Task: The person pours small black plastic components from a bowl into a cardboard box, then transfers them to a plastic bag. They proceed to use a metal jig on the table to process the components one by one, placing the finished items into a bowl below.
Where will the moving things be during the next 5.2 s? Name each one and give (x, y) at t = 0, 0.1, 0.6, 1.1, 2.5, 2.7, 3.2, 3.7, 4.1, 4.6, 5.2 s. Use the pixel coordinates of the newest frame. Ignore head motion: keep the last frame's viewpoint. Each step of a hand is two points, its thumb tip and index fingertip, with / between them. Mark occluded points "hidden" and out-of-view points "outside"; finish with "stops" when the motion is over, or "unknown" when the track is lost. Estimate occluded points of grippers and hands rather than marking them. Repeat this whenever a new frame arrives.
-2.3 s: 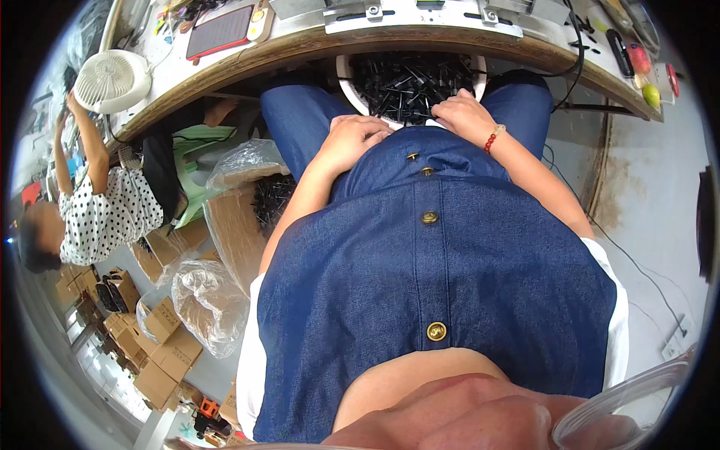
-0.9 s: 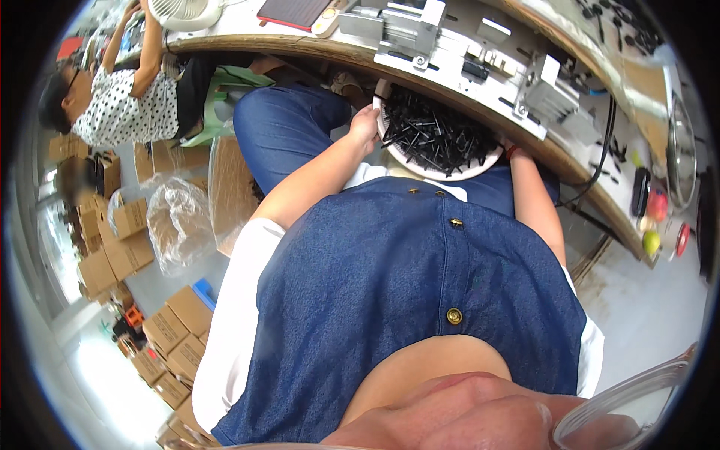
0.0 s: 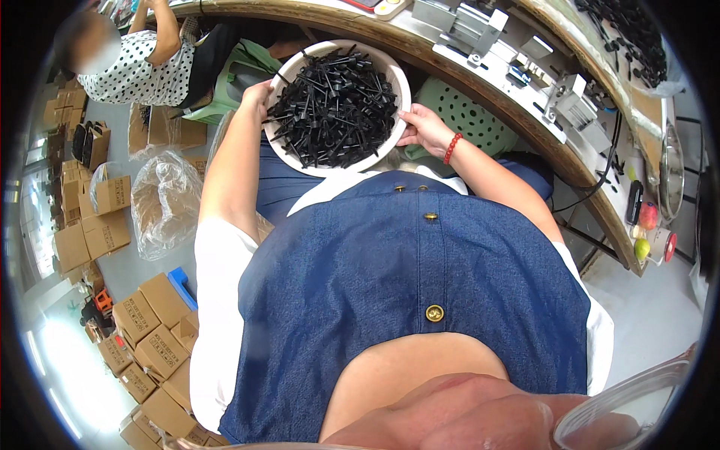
pale pink plastic bowl: (336, 108) (331, 107) (294, 99) (236, 131) (257, 179) (263, 176) (237, 174) (276, 62) (364, 5) outside (456, 126)
plastic-lined cardboard box: (223, 141) (223, 141) (223, 141) (223, 141) (223, 141) (223, 141) (223, 141) (264, 189) (277, 177) (243, 186) (258, 183)
left hand: (271, 86)/(280, 77) (267, 84)/(275, 76) (210, 74)/(224, 73) (168, 188)/(175, 168) (250, 192)/(253, 191) (233, 204)/(233, 197) (217, 197)/(221, 178) (292, 223)/(284, 240) (324, 210)/(335, 204) (279, 212)/(286, 208) (324, 207)/(335, 206)
right hand: (398, 111)/(397, 116) (391, 112)/(389, 115) (369, 80)/(371, 84) (300, 44)/(300, 49) (250, 146)/(254, 143) (273, 134)/(273, 134) (268, 93)/(266, 95) (278, 3)/outside outside (542, 20)/outside (475, 139)/(474, 131)

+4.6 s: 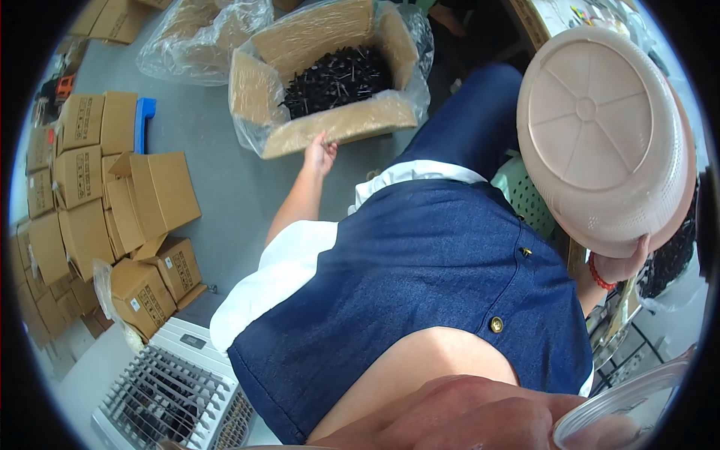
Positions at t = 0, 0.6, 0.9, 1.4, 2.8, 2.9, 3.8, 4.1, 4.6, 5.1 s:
pale pink plastic bowl: (604, 137) (552, 222) (542, 231) (528, 216) (554, 219) stops
plastic-lined cardboard box: (330, 81) (366, 98) (366, 98) hidden hidden hidden hidden hidden hidden hidden
large clear plastic bag of black components: (669, 259) (669, 259) (669, 259) (669, 259) (691, 205) (683, 194) (697, 223) (695, 240) (688, 231) (680, 226)
left hand: (321, 129)/(328, 131) (361, 159)/(369, 167) (389, 121)/(391, 126) (643, 99)/(656, 107) (651, 140)/(651, 149) (650, 132)/(652, 142) unknown
right hand: (646, 238)/(645, 208) (556, 241)/(555, 234) (515, 231)/(517, 226) (493, 208)/(497, 209) unknown

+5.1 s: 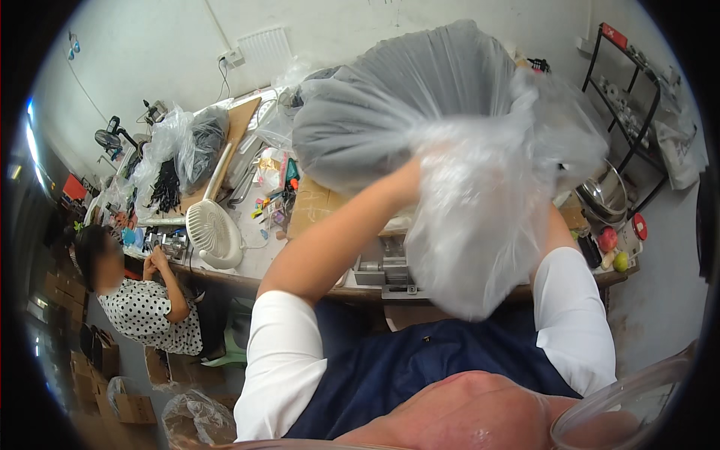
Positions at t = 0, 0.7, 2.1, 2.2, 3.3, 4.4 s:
large clear plastic bag of black components: (439, 124) (449, 125) (424, 139) (422, 141) (417, 147) (357, 201)
left hand: (447, 104)/(443, 99) (390, 36)/(412, 47) (370, 133)/(356, 106) (369, 135)/(357, 106) (374, 191)/(386, 182) (417, 184)/(423, 164)
right hand: (441, 154)/(442, 123) (463, 143)/(445, 127) (446, 126)/(467, 93) (446, 130)/(465, 95) (479, 136)/(482, 108) (477, 150)/(481, 133)

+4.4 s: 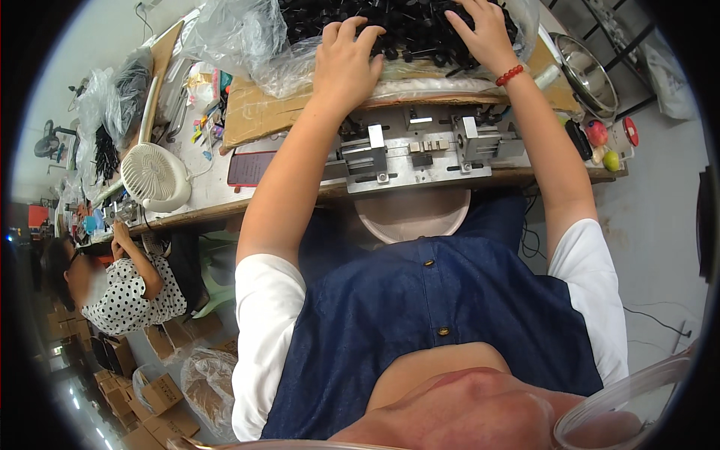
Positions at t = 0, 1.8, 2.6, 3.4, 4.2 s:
left hand: (377, 54)/(381, 31) (371, 45)/(377, 31) (371, 61)/(374, 42) (423, 181)/(425, 167) (428, 177)/(432, 154)
right hand: (450, 16)/outside (430, 177)/(426, 166) (428, 176)/(428, 165) (483, 60)/(483, 51) (476, 152)/(471, 132)

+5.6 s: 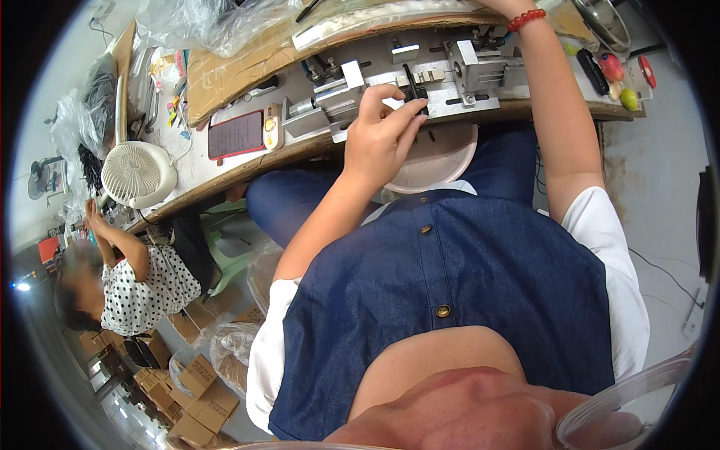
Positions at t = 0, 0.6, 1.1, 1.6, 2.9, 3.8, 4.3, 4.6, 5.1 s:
black plastic stem component: hidden outside (410, 81) hidden hidden hidden hidden hidden hidden
black plastic stem component: hidden hidden hidden outside (408, 75) hidden hidden hidden hidden
black plastic stem component: hidden hidden hidden hidden (492, 2) (411, 77) hidden hidden hidden
black plastic stem component: hidden hidden hidden hidden hidden (326, 10) (411, 86) (410, 77) (415, 88)
left hand: (419, 117)/(420, 103) (423, 112)/(428, 90) outside outside (421, 112)/(423, 92) (361, 8)/outside (420, 120)/(422, 102) (424, 112)/(424, 98) (398, 76)/(404, 55)
right hand: outside outside (426, 113)/(419, 100) (421, 98)/(422, 77) (506, 14)/outside (424, 105)/(420, 92) outside outside (453, 80)/(448, 64)

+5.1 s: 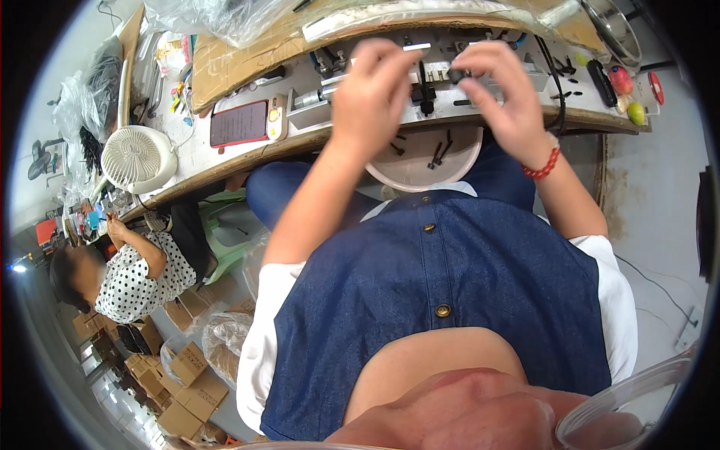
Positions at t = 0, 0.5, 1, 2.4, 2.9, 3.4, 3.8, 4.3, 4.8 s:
black plastic stem component: (457, 75) (420, 76) hidden hidden hidden hidden hidden hidden hidden
black plastic stem component: hidden hidden hidden (418, 75) (422, 98) hidden hidden hidden hidden
black plastic stem component: hidden hidden hidden (330, 14) (377, 78) (421, 83) (420, 74) (428, 108) hidden
black plastic stem component: hidden hidden hidden hidden hidden hidden (521, 20) (435, 85) (420, 75)
left hand: (408, 74)/(416, 54) outside outside (343, 15)/outside (387, 106)/(382, 84) (427, 117)/(429, 103) (432, 112)/(434, 94) (362, 32)/(370, 10) outside
right hand: (464, 82)/(460, 66) (439, 113)/(429, 101) outside (441, 113)/(431, 99) (454, 68)/(444, 48) outside (538, 30)/(525, 15) (450, 109)/(445, 95) (435, 107)/(429, 92)

